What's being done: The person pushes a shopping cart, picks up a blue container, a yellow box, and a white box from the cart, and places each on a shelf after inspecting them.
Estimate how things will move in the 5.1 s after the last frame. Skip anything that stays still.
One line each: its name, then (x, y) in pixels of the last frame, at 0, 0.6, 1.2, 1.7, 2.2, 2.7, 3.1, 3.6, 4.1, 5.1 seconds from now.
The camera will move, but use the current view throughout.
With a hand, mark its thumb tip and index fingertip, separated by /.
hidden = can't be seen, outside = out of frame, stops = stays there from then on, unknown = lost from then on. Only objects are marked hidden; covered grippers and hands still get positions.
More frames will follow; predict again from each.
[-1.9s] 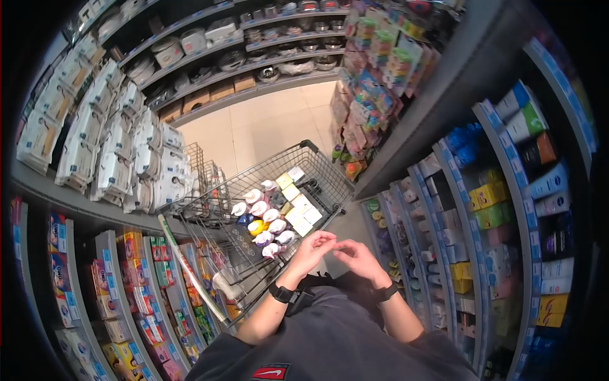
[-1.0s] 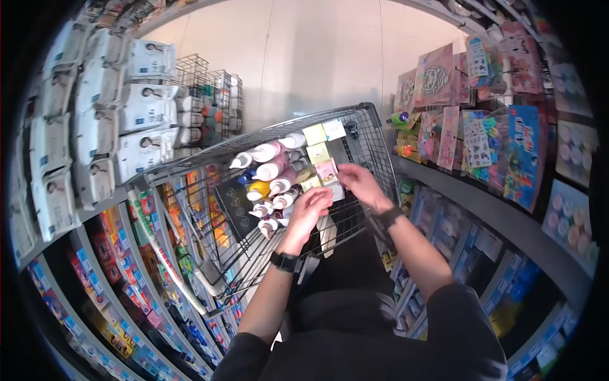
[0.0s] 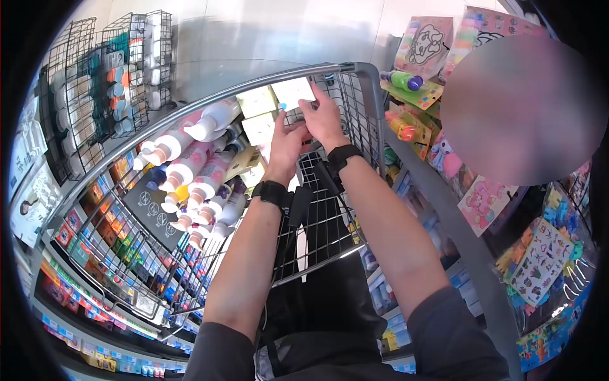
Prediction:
white box with blue circles: (293, 94) (302, 166) (287, 343) outside outside outside outside outside outside outside
left hand: (305, 125)/(282, 115) (300, 195)/(301, 189) (270, 360)/(275, 329) outside outside outside outside outside outside outside
right hand: (301, 102)/(312, 87) (310, 166)/(327, 150) (289, 369)/(303, 338) outside outside outside outside outside outside outside

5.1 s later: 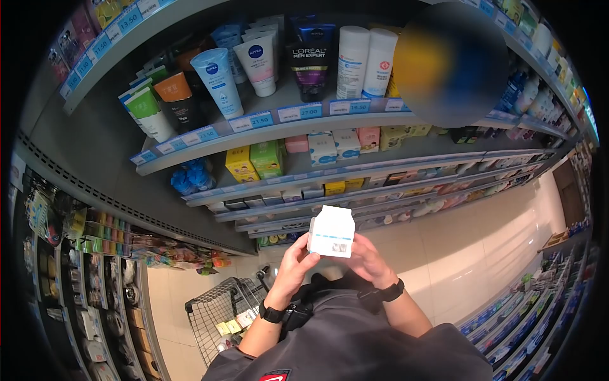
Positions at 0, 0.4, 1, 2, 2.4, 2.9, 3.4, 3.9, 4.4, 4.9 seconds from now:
white box with blue circles: (332, 233) (333, 230) (322, 235) (324, 231) (322, 236) (326, 244) (325, 245) (322, 240) (332, 232) (325, 233)
left hand: (318, 254)/(322, 231) (321, 250)/(308, 224) (324, 254)/(309, 224) (316, 249)/(314, 226) (316, 249)/(314, 231) (319, 266)/(309, 224) (315, 268)/(306, 226) (313, 260)/(304, 224) (301, 239)/(314, 231) (295, 237)/(310, 231)
right hand: (355, 242)/(331, 231) (355, 241)/(340, 220) (343, 244)/(335, 217) (346, 244)/(333, 223) (340, 253)/(330, 227) (344, 264)/(338, 216) (344, 262)/(337, 218) (345, 260)/(340, 215) (344, 247)/(345, 230) (342, 253)/(343, 222)

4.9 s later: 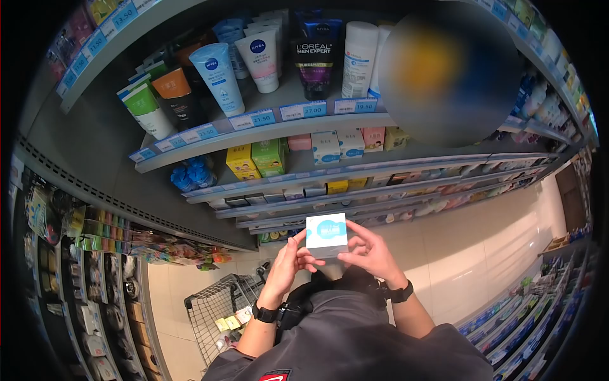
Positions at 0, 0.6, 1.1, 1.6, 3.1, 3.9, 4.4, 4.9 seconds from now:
white box with blue circles: (326, 235) (325, 226) (338, 186) (331, 147) (326, 142) stops
left hand: (296, 239)/(311, 232) (311, 240)/(304, 219) (329, 209)/(317, 180) (327, 158)/(314, 138) (316, 235)/(299, 223) (259, 339)/(251, 334) (244, 347)/(244, 343) (247, 322)/(248, 321)
right hand: (343, 256)/(345, 224) (342, 249)/(343, 206) (350, 204)/(356, 166) (344, 158)/(344, 130) (337, 231)/(329, 207) (263, 314)/(252, 301) (224, 329)/(224, 325) (243, 311)/(243, 305)

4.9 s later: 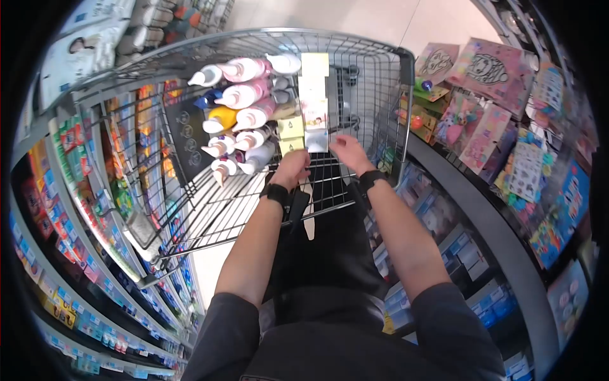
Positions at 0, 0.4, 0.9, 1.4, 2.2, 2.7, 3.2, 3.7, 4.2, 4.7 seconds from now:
white box with blue circles: (317, 141) (316, 139) (324, 143) (355, 148) outside outside outside outside outside outside
left hand: (309, 155)/(311, 154) (320, 151)/(315, 138) (319, 151)/(316, 143) (346, 180)/(344, 142) outside outside outside outside outside outside
right hand: (330, 145)/(337, 139) (326, 140)/(330, 138) (330, 150)/(327, 144) (366, 164)/(366, 142) outside/(366, 376) outside outside outside outside outside

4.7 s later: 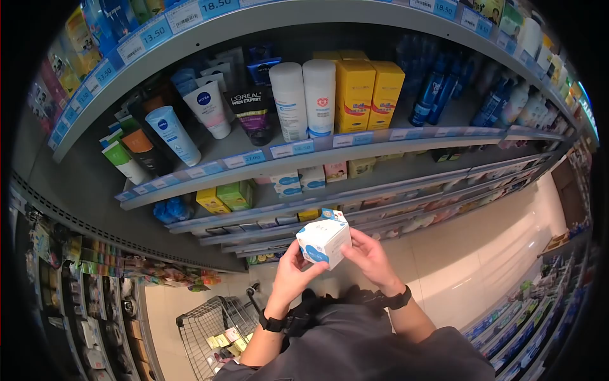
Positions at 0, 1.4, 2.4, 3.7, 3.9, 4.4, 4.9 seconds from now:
left hand: (325, 262)/(315, 235) (333, 250)/(324, 230) (306, 242)/(307, 230) (320, 253)/(303, 229) (321, 253)/(307, 229) (316, 247)/(307, 230) (322, 253)/(314, 232)
right hand: (344, 250)/(339, 227) (352, 238)/(343, 222) (355, 238)/(341, 226) (354, 243)/(341, 223) stops

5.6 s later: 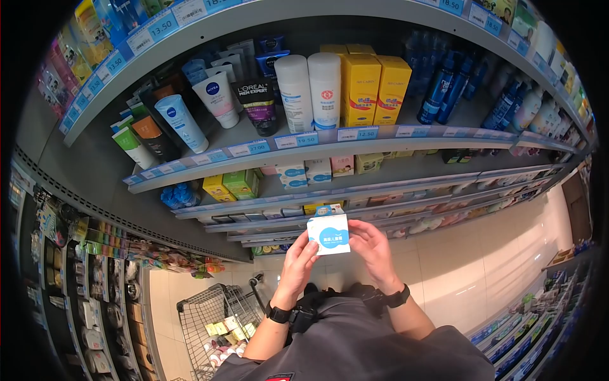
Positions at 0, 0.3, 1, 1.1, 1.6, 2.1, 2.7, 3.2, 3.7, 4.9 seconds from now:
white box with blue circles: (329, 231) (320, 232) (328, 236) (330, 238) (333, 245) (332, 240) (332, 233) (327, 234) (314, 237) (326, 176)
left hand: (313, 241)/(319, 228) (293, 236)/(317, 227) (319, 260)/(313, 226) (322, 265)/(311, 224) (323, 268)/(314, 224) (324, 267)/(312, 228) (302, 240)/(316, 241) (300, 242)/(312, 248) (299, 253)/(297, 233) (321, 192)/(312, 179)
right hand: (350, 240)/(350, 221) (362, 231)/(351, 222) (349, 256)/(350, 217) (350, 261)/(348, 217) (353, 265)/(348, 220) (351, 261)/(350, 220) (351, 245)/(349, 227) (348, 246)/(345, 230) (329, 258)/(329, 233) (337, 187)/(341, 168)

